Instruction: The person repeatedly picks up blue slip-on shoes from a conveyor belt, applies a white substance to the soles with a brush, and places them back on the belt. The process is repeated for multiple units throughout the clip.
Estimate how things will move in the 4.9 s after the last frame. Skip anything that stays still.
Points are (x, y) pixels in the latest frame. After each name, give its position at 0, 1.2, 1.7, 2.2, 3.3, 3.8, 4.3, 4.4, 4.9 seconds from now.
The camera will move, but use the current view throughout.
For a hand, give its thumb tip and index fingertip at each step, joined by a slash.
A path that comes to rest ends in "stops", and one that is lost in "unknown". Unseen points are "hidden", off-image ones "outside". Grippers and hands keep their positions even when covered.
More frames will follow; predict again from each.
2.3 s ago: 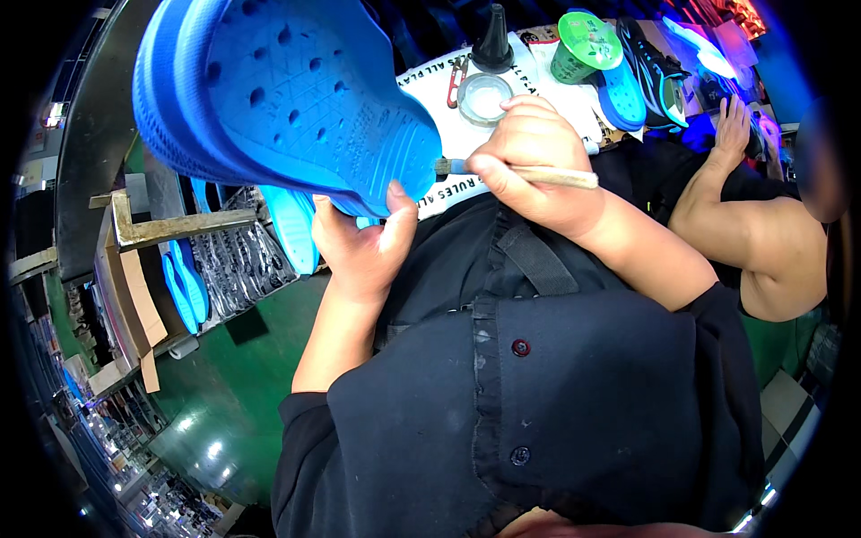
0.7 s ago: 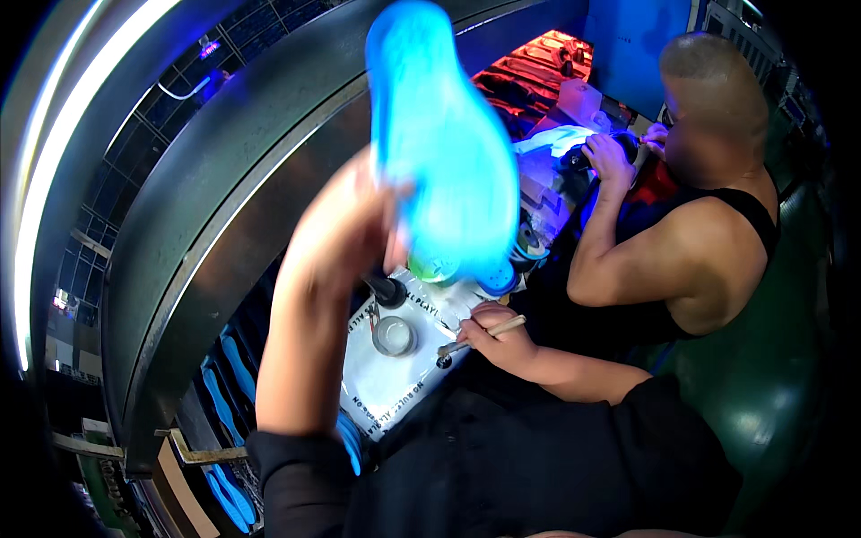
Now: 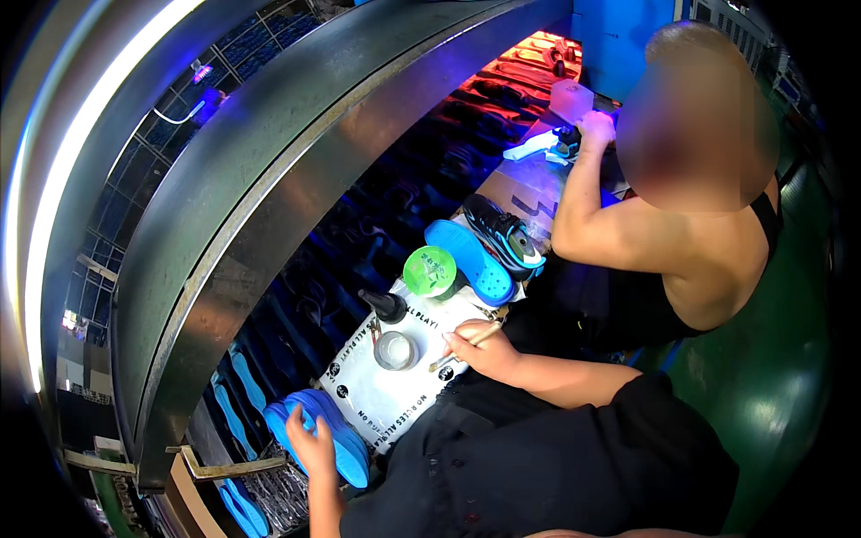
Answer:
wooden-handled brush: (467, 344) (426, 362) (396, 407) (395, 406) (396, 412) (435, 380) (492, 343) (498, 339) (457, 346)
blue shoe sole: (330, 430) (301, 429) (265, 422) (266, 422) (263, 440) (250, 419) (419, 6) (419, 6) hidden
left hand: (320, 420)/(299, 405) (339, 446)/(333, 421) (343, 427)/(307, 412) (342, 427)/(308, 415) (353, 430)/(306, 425) (313, 432)/(284, 400) (362, 48)/(343, 61) (382, 83)/(346, 84) (302, 468)/(289, 462)
right hand: (445, 342)/(450, 354) (409, 344)/(412, 363) (372, 408)/(381, 409) (373, 406)/(382, 405) (375, 413)/(384, 411) (415, 378)/(423, 383) (470, 337)/(476, 346) (476, 332)/(482, 342) (435, 346)/(437, 357)

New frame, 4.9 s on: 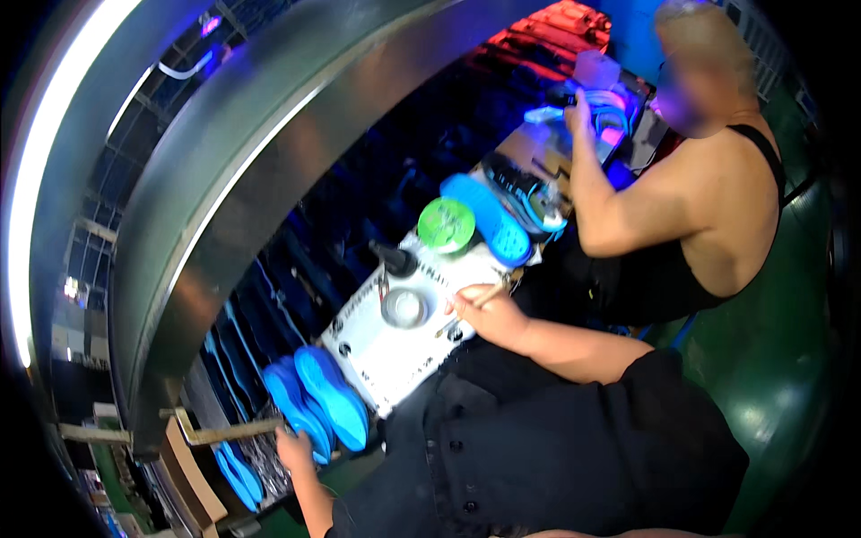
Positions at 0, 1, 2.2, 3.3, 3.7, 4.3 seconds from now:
wooden-handled brush: (475, 304) (426, 284) (407, 351) (412, 363) (457, 327) (506, 293)
blue shoe sole: (296, 406) (297, 401) (271, 349) (269, 371) (273, 339) hidden
left hand: (298, 428)/(284, 421) (318, 424)/(314, 408) (345, 386)/(312, 373) (349, 391)/(340, 383) (310, 408)/(296, 355) (382, 122)/(383, 113)
right hand: (452, 302)/(453, 315) (408, 275)/(411, 287) (384, 351)/(393, 353) (385, 362)/(401, 362) (435, 322)/(444, 332) (487, 286)/(489, 299)

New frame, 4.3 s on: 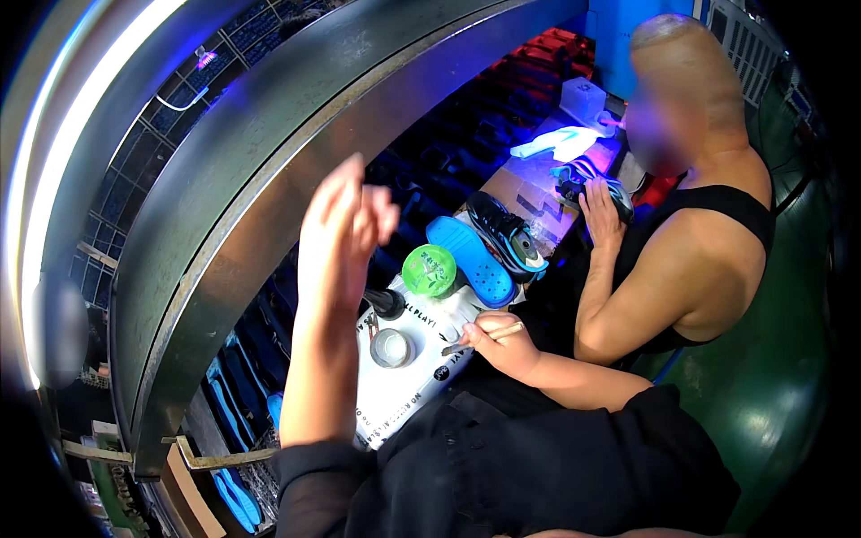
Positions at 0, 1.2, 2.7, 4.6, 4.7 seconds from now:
wooden-handled brush: (483, 338) (401, 385) (385, 417) (436, 357) (434, 359)
blue shoe sole: hidden (277, 413) (253, 422) hidden hidden
left hand: (348, 190)/(352, 174) (329, 432)/(313, 419) (338, 429)/(321, 424) (308, 471)/(300, 470) (308, 470)/(300, 469)
right hand: (464, 332)/(467, 343) (381, 375)/(390, 387) (361, 416)/(375, 417) (418, 348)/(421, 363) (418, 348)/(421, 363)

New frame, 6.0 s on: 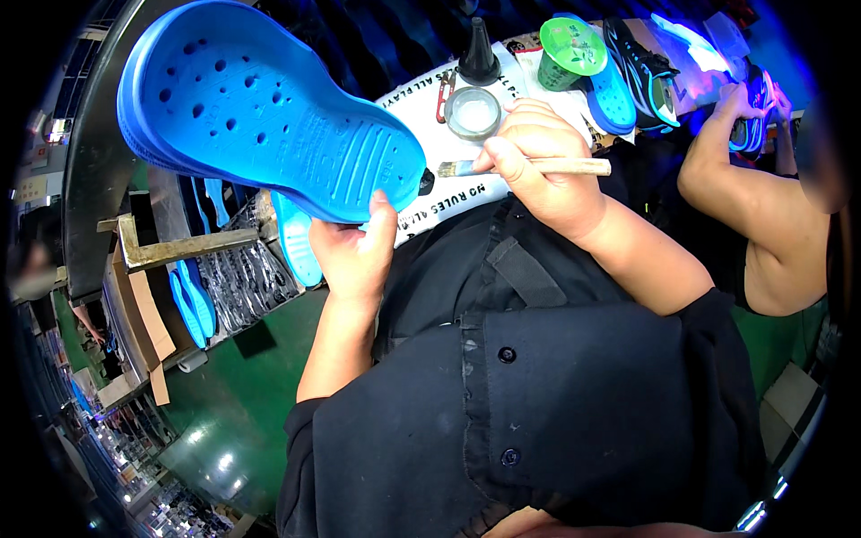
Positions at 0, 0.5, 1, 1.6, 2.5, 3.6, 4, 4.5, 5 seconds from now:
wooden-handled brush: (525, 167) (508, 182) (501, 193) (531, 174) (612, 163) (545, 132) (494, 105) (523, 100) (512, 165)
blue shoe sole: (273, 118) (276, 125) (252, 144) (255, 135) hidden hidden hidden hidden hidden
blue shoe sole: (297, 239) (297, 239) (297, 239) (297, 239) (297, 239) (339, 211) (349, 208) (318, 176) (280, 113)
left hand: (381, 194)/(361, 171) (383, 198)/(367, 178) (380, 199)/(368, 182) (372, 186)/(343, 161) unknown
right hand: (483, 155)/(491, 167) (470, 171)/(480, 177) (471, 180)/(475, 188) (494, 158)/(495, 167) (598, 139)/(590, 159) (524, 123)/(525, 134) (475, 101)/(487, 105) (501, 87)/(503, 99) (486, 150)/(483, 166)

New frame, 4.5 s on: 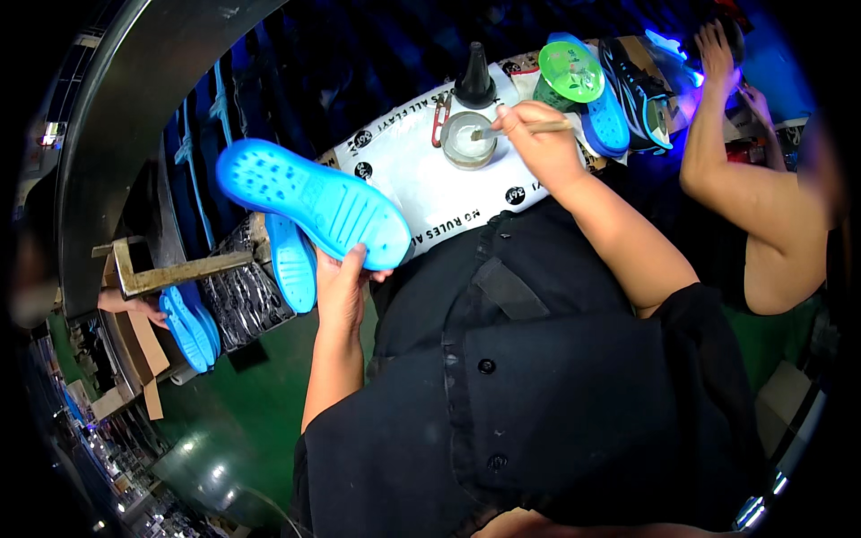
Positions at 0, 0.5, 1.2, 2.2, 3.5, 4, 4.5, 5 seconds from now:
wooden-handled brush: (522, 129) (515, 206) (517, 203) (514, 214) (579, 167) (539, 178) stops
blue shoe sole: (316, 202) (281, 158) (271, 172) (274, 236) hidden hidden hidden hidden
blue shoe sole: (291, 258) (291, 258) (291, 258) hidden (292, 238) (289, 248) (308, 229) (302, 220)
left hand: (361, 243)/(348, 221) (387, 218)/(357, 193) (387, 226)/(359, 207) (397, 224)/(379, 208) (293, 247)/(267, 230) (290, 293)/(280, 296) (308, 271)/(300, 275) (305, 255)/(304, 259)
right hand: (501, 116)/(502, 127) (491, 192)/(485, 205) (481, 192)/(485, 202) (475, 202)/(480, 204) (566, 150)/(556, 168) (522, 161)/(514, 181) stops

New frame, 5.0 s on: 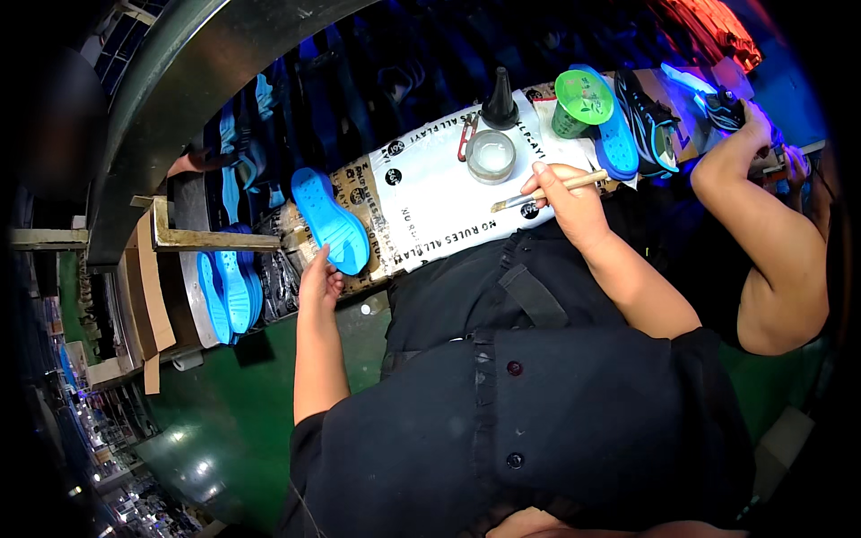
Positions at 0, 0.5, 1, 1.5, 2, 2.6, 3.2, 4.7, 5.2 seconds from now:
wooden-handled brush: (549, 190) (548, 189) (537, 206) (522, 212) (503, 228) (510, 220) (561, 205) (507, 194) (472, 198)
blue shoe sole: (330, 221) (364, 271) (323, 170) (320, 151) (319, 151) (296, 160) (315, 125) hidden hidden
stack of blue shoe soles: (233, 285) (233, 285) (233, 285) (233, 285) (233, 285) (233, 285) (233, 285) (241, 272) (212, 287)
left hand: (329, 252)/(327, 256) (353, 302)/(356, 300) (392, 232)/(365, 207) (404, 228)/(377, 204) (410, 229)/(385, 207) (406, 226)/(386, 210) (382, 217)/(352, 162) (241, 309)/(247, 309) (212, 333)/(222, 332)
right hand: (537, 169)/(527, 192) (538, 166)/(527, 189) (514, 180)/(503, 200) (489, 199)/(495, 212) (472, 223)/(480, 224) (477, 217)/(486, 219) (541, 188)/(537, 201) (494, 169)/(493, 195) (457, 176)/(463, 202)

